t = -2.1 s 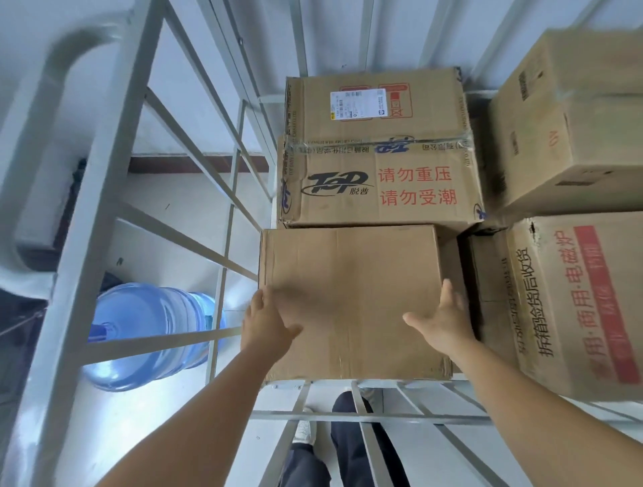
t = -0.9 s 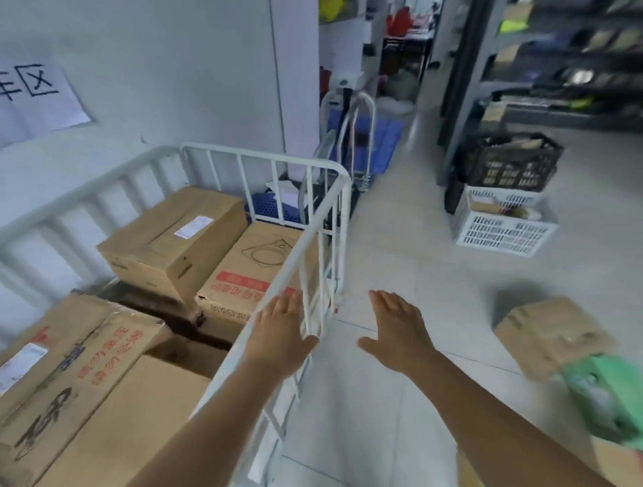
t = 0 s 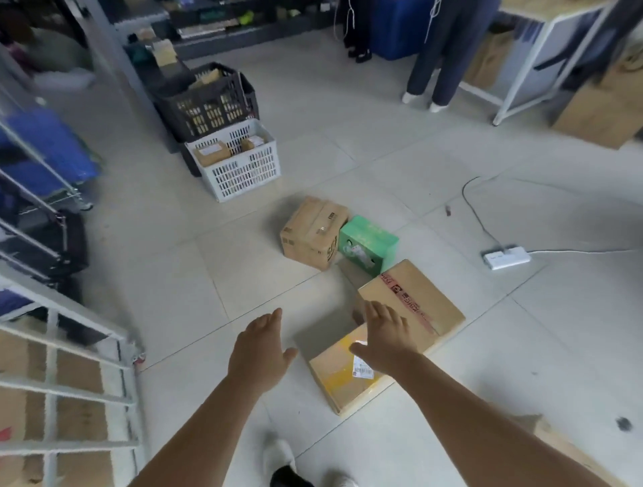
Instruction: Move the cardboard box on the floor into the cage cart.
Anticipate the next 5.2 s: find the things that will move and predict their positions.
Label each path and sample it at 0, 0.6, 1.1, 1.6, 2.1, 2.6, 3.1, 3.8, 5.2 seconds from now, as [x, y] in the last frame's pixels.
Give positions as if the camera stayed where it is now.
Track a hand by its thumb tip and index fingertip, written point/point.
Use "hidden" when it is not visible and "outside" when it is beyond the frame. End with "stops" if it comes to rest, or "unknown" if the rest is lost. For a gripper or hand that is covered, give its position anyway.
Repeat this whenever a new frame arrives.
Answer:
cardboard box with red printed tape: [414, 304] [414, 304] [414, 304] [411, 306] [411, 302] [416, 257] [383, 181] [201, 110] outside
left hand: [297, 339]/[277, 299] [360, 281]/[358, 252] [386, 281]/[385, 261] [386, 293]/[380, 269] [385, 290]/[379, 266] [381, 250]/[368, 220] [334, 184]/[315, 155] [131, 162]/[87, 129] unknown
right hand: [349, 340]/[364, 299] [419, 319]/[450, 299] [434, 325]/[464, 318] [416, 329]/[446, 331] [420, 323]/[447, 328] [437, 279]/[466, 281] [417, 198]/[457, 185] [265, 119]/[294, 66] outside

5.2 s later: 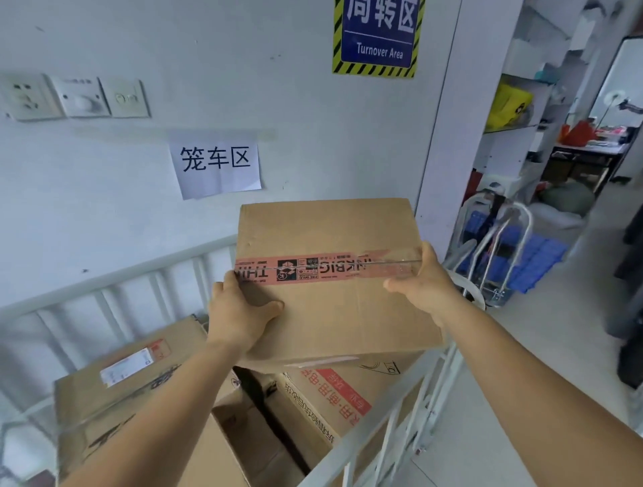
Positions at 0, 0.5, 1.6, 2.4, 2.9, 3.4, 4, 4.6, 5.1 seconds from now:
cardboard box with red printed tape: [332, 281] [355, 308] [370, 322] [381, 337] stops
left hand: [280, 303]/[249, 279] [332, 304]/[301, 296] [366, 329]/[329, 318] [439, 330]/[424, 299] outside/[611, 439] outside outside outside outside
right hand: [384, 284]/[408, 251] [390, 289]/[400, 272] [398, 296]/[405, 279] [466, 319]/[483, 295] outside unknown

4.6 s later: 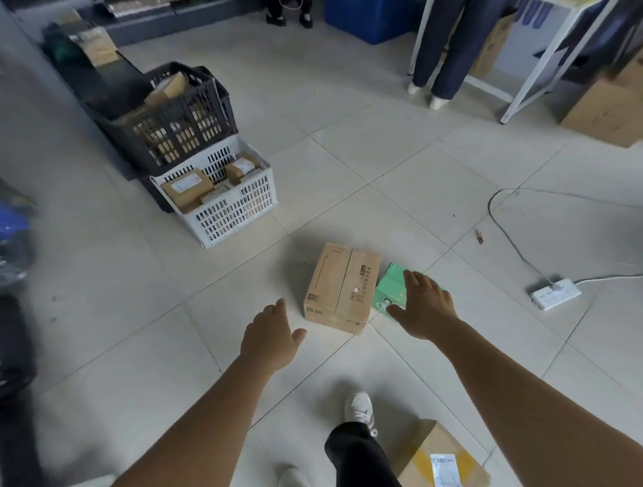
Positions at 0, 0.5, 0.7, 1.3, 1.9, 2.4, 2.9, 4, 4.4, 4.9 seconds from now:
cardboard box with SF logo: [343, 287] [343, 287] [343, 287] [345, 286] [321, 283] [247, 267] [51, 291] hidden hidden hidden
left hand: [303, 324]/[281, 298] [328, 282]/[300, 275] [337, 287]/[310, 290] [341, 301]/[331, 311] [312, 304]/[303, 303] [210, 300]/[193, 298] outside unknown
right hand: [386, 302]/[406, 266] [380, 251]/[382, 232] [373, 253]/[374, 236] [351, 271]/[351, 247] [333, 268]/[332, 245] [272, 250]/[279, 217] [94, 250]/[118, 187] unknown

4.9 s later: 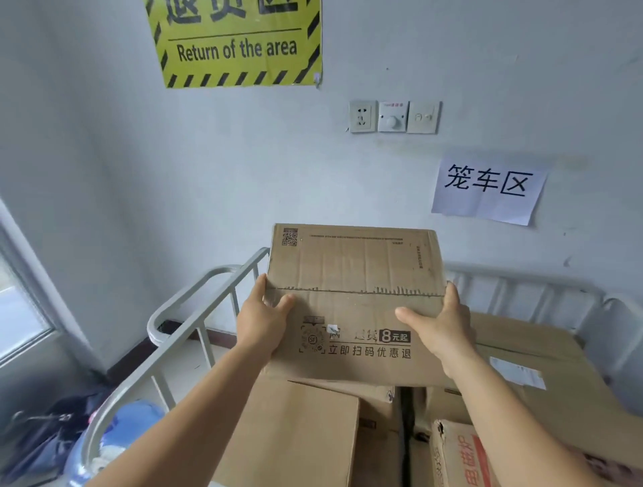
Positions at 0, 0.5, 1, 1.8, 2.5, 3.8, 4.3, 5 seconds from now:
cardboard box with SF logo: [354, 303] [324, 298] [315, 303] [322, 309] [307, 311] stops
left hand: [288, 291]/[272, 278] [278, 283]/[260, 272] [285, 291]/[270, 281] [292, 297]/[283, 289] [345, 321]/[352, 296] unknown
right hand: [394, 305]/[443, 282] [355, 297]/[391, 275] [335, 307]/[354, 294] [338, 309]/[363, 303] [367, 336]/[395, 315] unknown

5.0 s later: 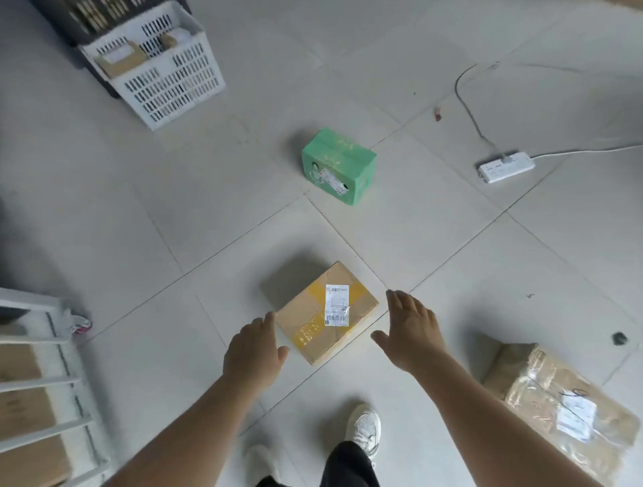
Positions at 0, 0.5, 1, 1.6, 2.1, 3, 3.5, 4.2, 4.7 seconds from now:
cardboard box with yellow tape: [327, 312] [327, 312] [322, 311] [271, 251] [112, 187] hidden hidden hidden outside
left hand: [287, 338]/[268, 305] [298, 328]/[277, 315] [306, 335]/[279, 324] [237, 282]/[213, 264] [38, 258]/outside unknown
right hand: [373, 324]/[389, 287] [352, 305]/[364, 278] [347, 310]/[360, 277] [307, 253]/[329, 213] [187, 189]/[225, 115] unknown

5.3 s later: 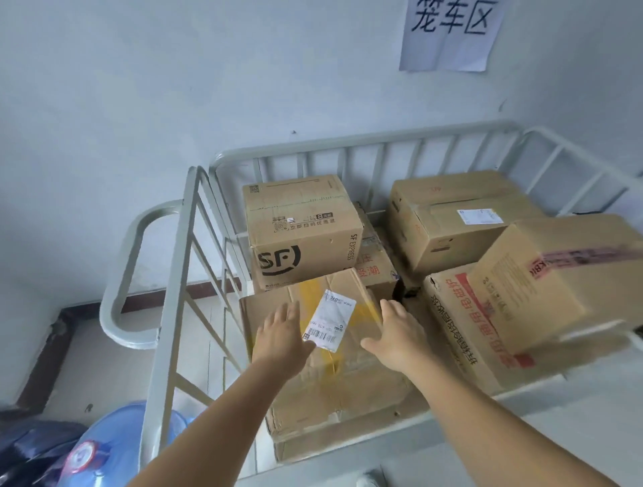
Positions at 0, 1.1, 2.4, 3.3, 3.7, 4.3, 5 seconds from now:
left hand: [314, 337]/[293, 293] outside unknown

